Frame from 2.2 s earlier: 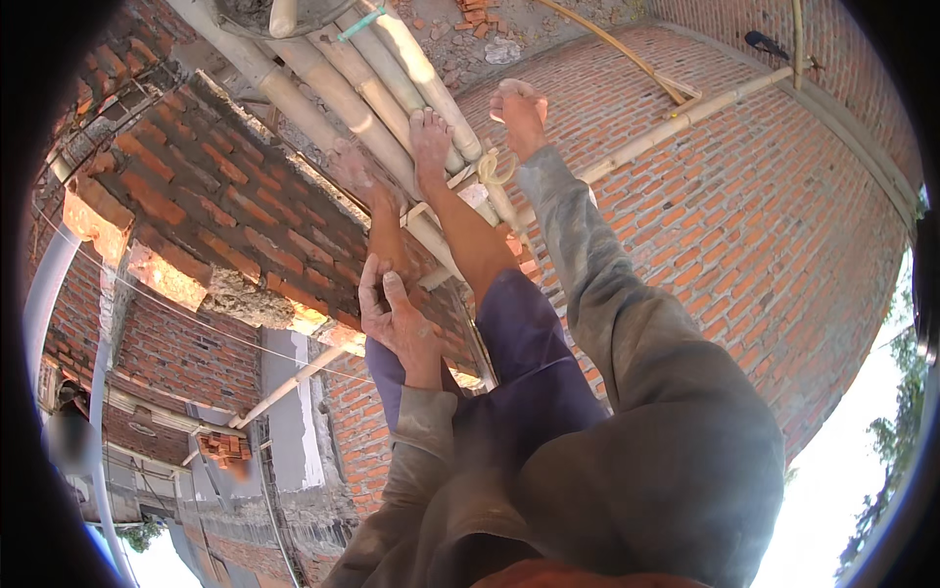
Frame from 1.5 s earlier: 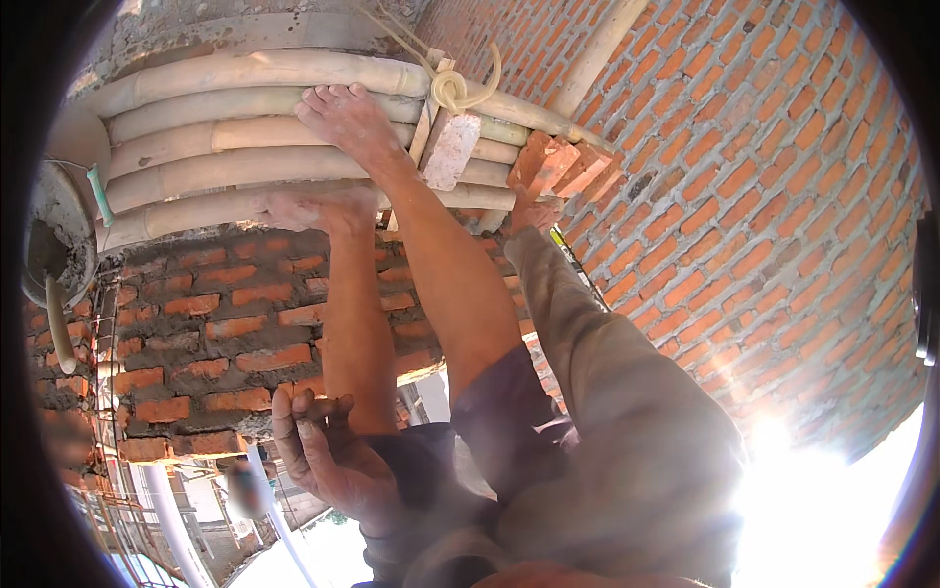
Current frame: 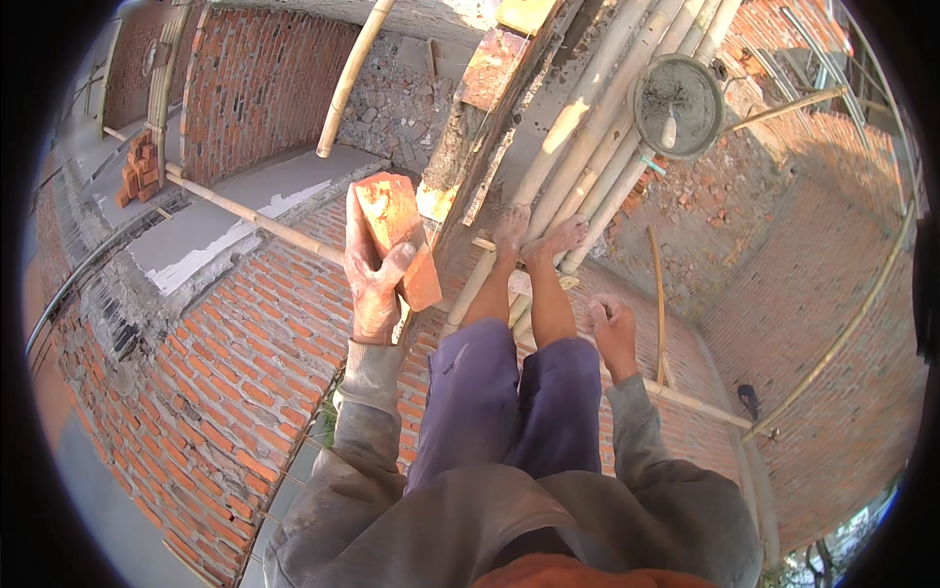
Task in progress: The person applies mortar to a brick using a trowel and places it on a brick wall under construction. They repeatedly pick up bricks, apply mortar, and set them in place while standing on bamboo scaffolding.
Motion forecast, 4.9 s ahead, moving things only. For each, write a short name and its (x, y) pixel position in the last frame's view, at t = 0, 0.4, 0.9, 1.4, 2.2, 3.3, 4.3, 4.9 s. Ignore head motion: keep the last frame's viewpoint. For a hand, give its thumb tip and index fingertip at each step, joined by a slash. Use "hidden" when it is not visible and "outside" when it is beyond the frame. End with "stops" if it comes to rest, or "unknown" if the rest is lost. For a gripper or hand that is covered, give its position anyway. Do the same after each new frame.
orange-red clay brick: (397, 240) (423, 139) (450, 139) (458, 142) (457, 145) (454, 144) (456, 145) (443, 146)
wooden-handled steel trowel: (671, 118) (671, 118) (671, 118) (671, 118) hidden (450, 143) (462, 216) outside
left hand: (411, 257)/(367, 194) (435, 151)/(402, 119) (463, 151)/(425, 118) (468, 158)/(447, 132) (467, 158)/(438, 131) (467, 179)/(431, 132) (470, 127)/(447, 92) (444, 160)/(419, 145)
right hand: (592, 306)/(588, 307) (585, 307)/(580, 307) (556, 329)/(551, 327) (553, 315)/(548, 315) (654, 113)/(668, 114) (456, 224)/(468, 218) (485, 238)/(460, 257) outside

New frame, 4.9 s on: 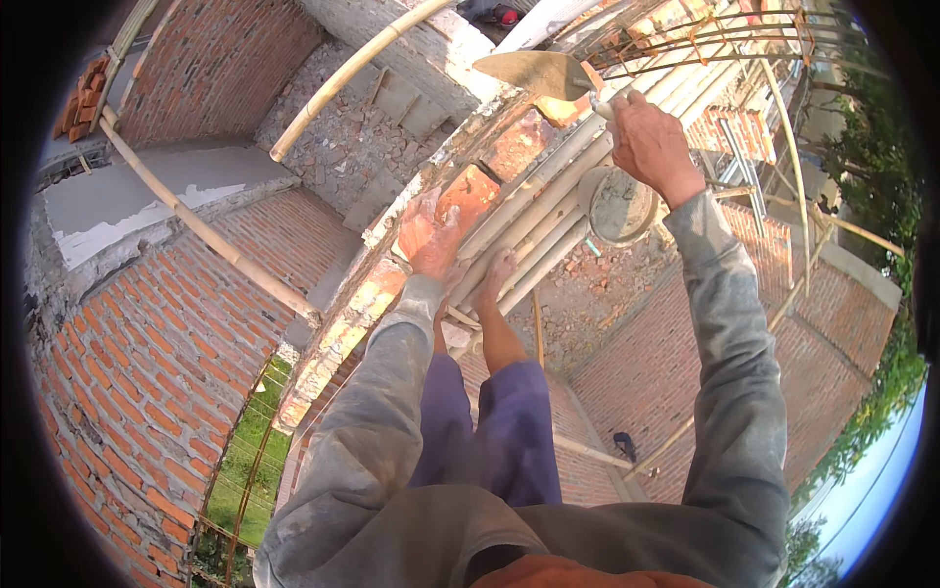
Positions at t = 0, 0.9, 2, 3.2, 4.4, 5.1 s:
wooden-handled steel trowel: (546, 75) (421, 166) (613, 195) (645, 229) (626, 206) (631, 187)
left hand: (456, 213)/(432, 191) (460, 217)/(377, 200) (528, 156)/(516, 106) (551, 122)/(537, 97) (555, 84)/(549, 88) (555, 90)/(548, 88)
right hand: (619, 121)/(616, 114) (460, 130)/(453, 118) (581, 236)/(568, 230) (639, 273)/(641, 274) (635, 264)/(635, 258) (618, 238)/(623, 238)

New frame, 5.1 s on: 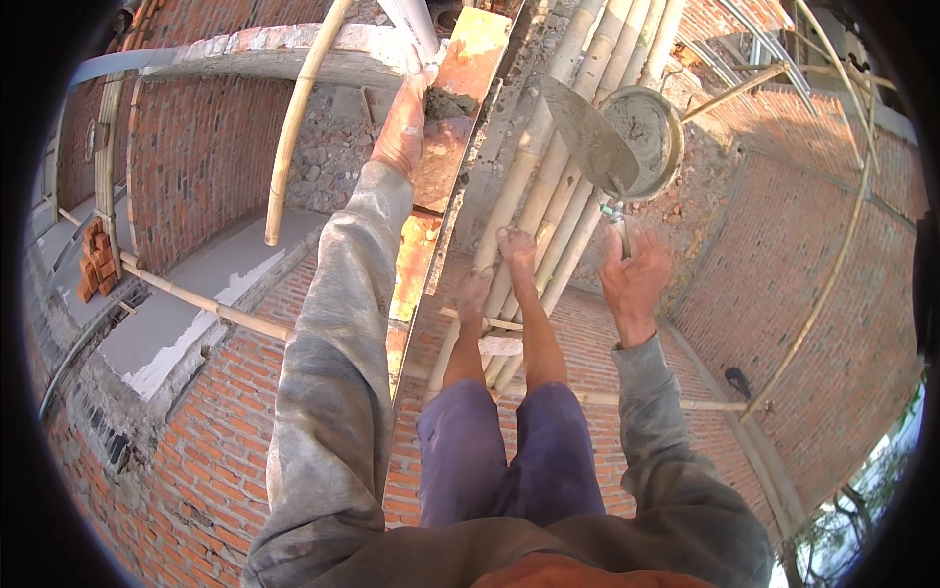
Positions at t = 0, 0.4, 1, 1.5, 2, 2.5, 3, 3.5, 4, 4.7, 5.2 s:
wooden-handled steel trowel: (598, 147) (491, 140) (643, 185) (636, 182) (654, 203) (521, 214) (554, 193) (473, 230) (514, 207) (515, 262) (667, 165)
left hand: (430, 70)/(439, 65) (427, 72)/(389, 59) (382, 112)/(399, 111) (358, 157)/(384, 159) (370, 159)/(396, 153) (355, 170)/(377, 156) (365, 168)/(389, 155) (384, 189)/(360, 157) (380, 200)/(360, 165) (411, 257)/(343, 203) (569, 349)/(557, 300)
right hand: (609, 225)/(619, 220) (537, 203)/(548, 213) (655, 252)/(664, 243) (655, 202)/(661, 197) (670, 241)/(677, 241) (589, 290)/(594, 268) (575, 284)/(587, 267) (517, 294)/(525, 276) (541, 282)/(547, 267) (554, 325)/(555, 318) (655, 233)/(665, 226)

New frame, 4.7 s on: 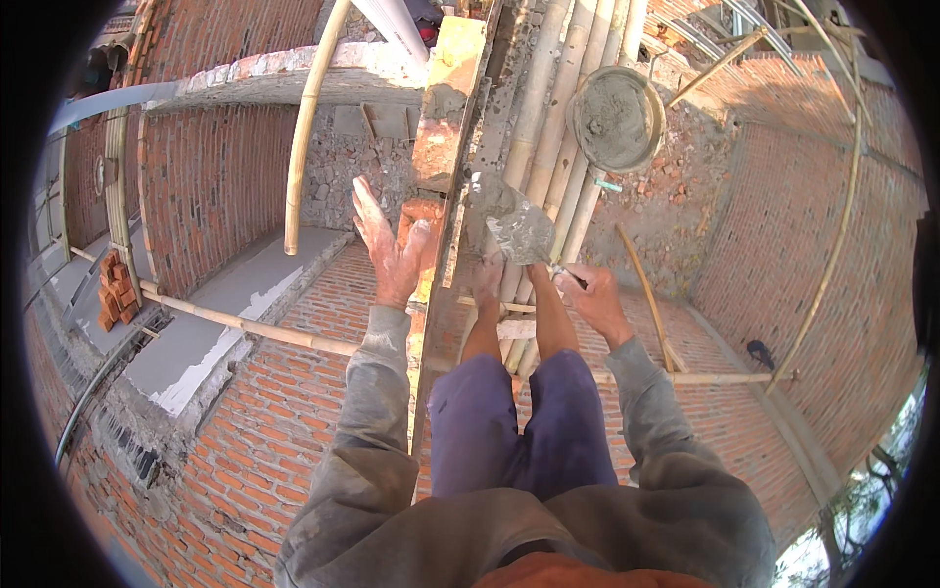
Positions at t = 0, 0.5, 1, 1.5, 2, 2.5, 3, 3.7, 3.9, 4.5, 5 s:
wooden-handled steel trowel: (517, 225) (645, 127) (672, 119) (639, 122) (653, 83) (625, 131) (654, 129) (627, 98) (647, 130) (628, 141) (628, 141)
round mortar bucket: (617, 119) (617, 119) (617, 119) (617, 119) (617, 119) (617, 119) (617, 119) (617, 119) (617, 119) (617, 119) (605, 89)
left hand: (422, 220)/(360, 182) (574, 295)/(557, 251) (598, 255)/(583, 236) (608, 217)/(595, 205) (614, 203)/(606, 192) (662, 166)/(657, 143) (662, 198)/(664, 177) (659, 223)/(666, 209) (657, 222)/(662, 210) (662, 153)/(664, 135) (584, 72)/(597, 61)
right hand: (559, 278)/(560, 273) (646, 190)/(654, 183) (697, 155)/(701, 156) (665, 148)/(658, 145) (693, 102)/(691, 97) (624, 179)/(624, 174) (682, 164)/(686, 154) (630, 121)/(632, 120) (663, 169)/(667, 164) (658, 321)/(667, 322) (500, 339)/(496, 357)

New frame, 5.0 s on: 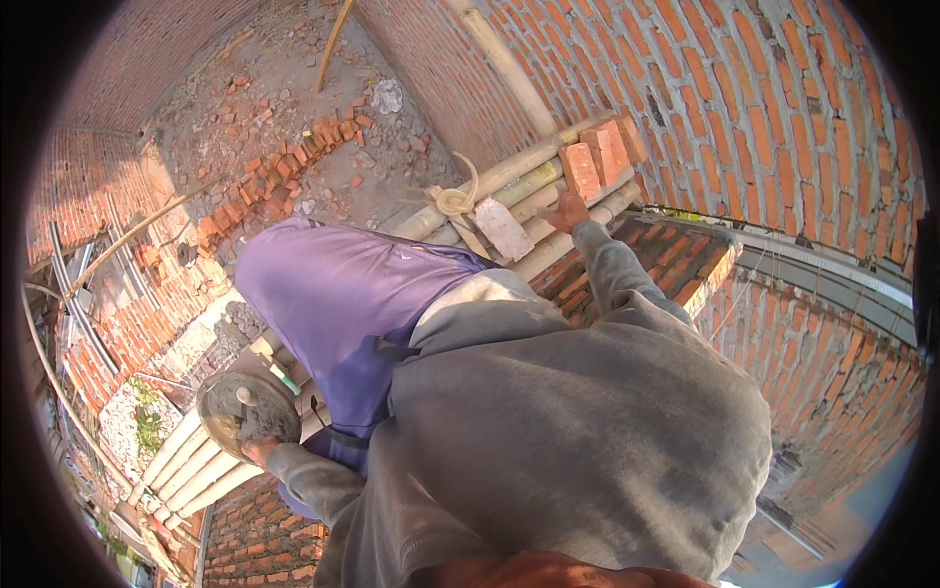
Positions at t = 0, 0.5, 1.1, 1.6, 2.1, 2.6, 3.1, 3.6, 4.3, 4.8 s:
wooden-handled steel trowel: (245, 398) (245, 398) (245, 398) (245, 398) (245, 398) (248, 455) (242, 439) (242, 453) (247, 466) (232, 457)
pale whitish brick: (502, 229) (529, 210) (553, 198) hidden hidden hidden hidden hidden hidden hidden
left hand: (262, 438)/(247, 438) (248, 425)/(232, 435) (204, 486)/(210, 495) (244, 443)/(245, 438) (273, 444)/(271, 440) (276, 448)/(275, 443) stops
right hand: (533, 217)/(558, 191) (522, 236)/(545, 216) (488, 182)/(497, 164) (269, 319)/(253, 306) (231, 363)/(217, 355) (245, 479)/(245, 465) (229, 447)/(233, 433) (231, 481)/(232, 464) (223, 486)/(228, 468) (187, 467)/(193, 453)

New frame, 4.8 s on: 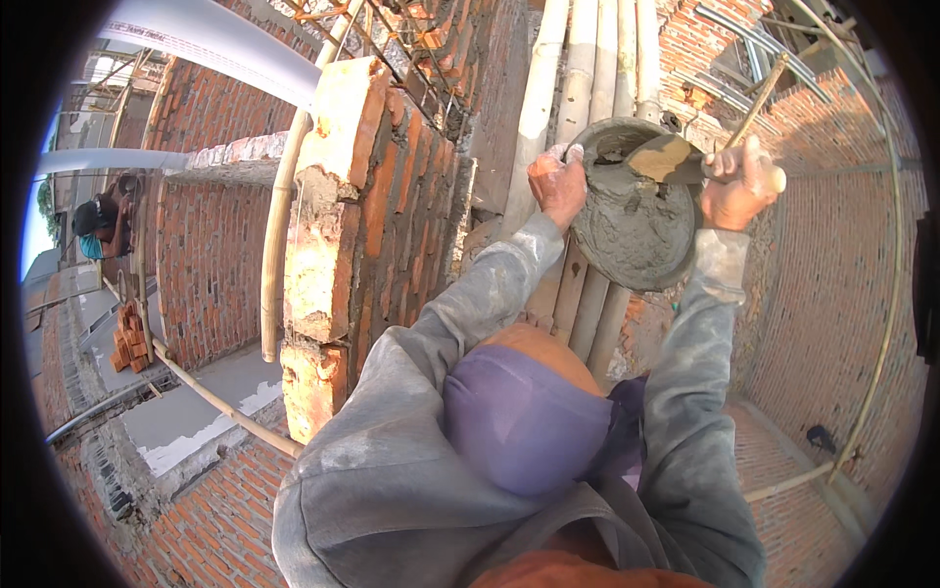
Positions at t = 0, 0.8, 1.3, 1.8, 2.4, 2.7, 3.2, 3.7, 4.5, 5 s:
wooden-handled steel trowel: (668, 160) (705, 227) (663, 245) (707, 234) (657, 262) (664, 255) (667, 247) (622, 261) (295, 292) (521, 268)
left hand: (575, 146)/(570, 152) (572, 148)/(569, 156) (573, 145)/(571, 152) (571, 143)/(569, 151) (576, 148)/(572, 152) (573, 151)/(568, 153) (616, 257)/(588, 232) (184, 280)/(207, 241) (266, 165)/(301, 142) (259, 185)/(296, 158)
right hand: (748, 144)/(741, 172) (795, 238)/(770, 256) (687, 258)/(691, 245) (754, 272)/(754, 252) (665, 266)/(687, 269) (690, 278)/(701, 284) (693, 281)/(702, 287) (676, 381)/(691, 374) (311, 427)/(311, 448) (571, 409)/(576, 398)

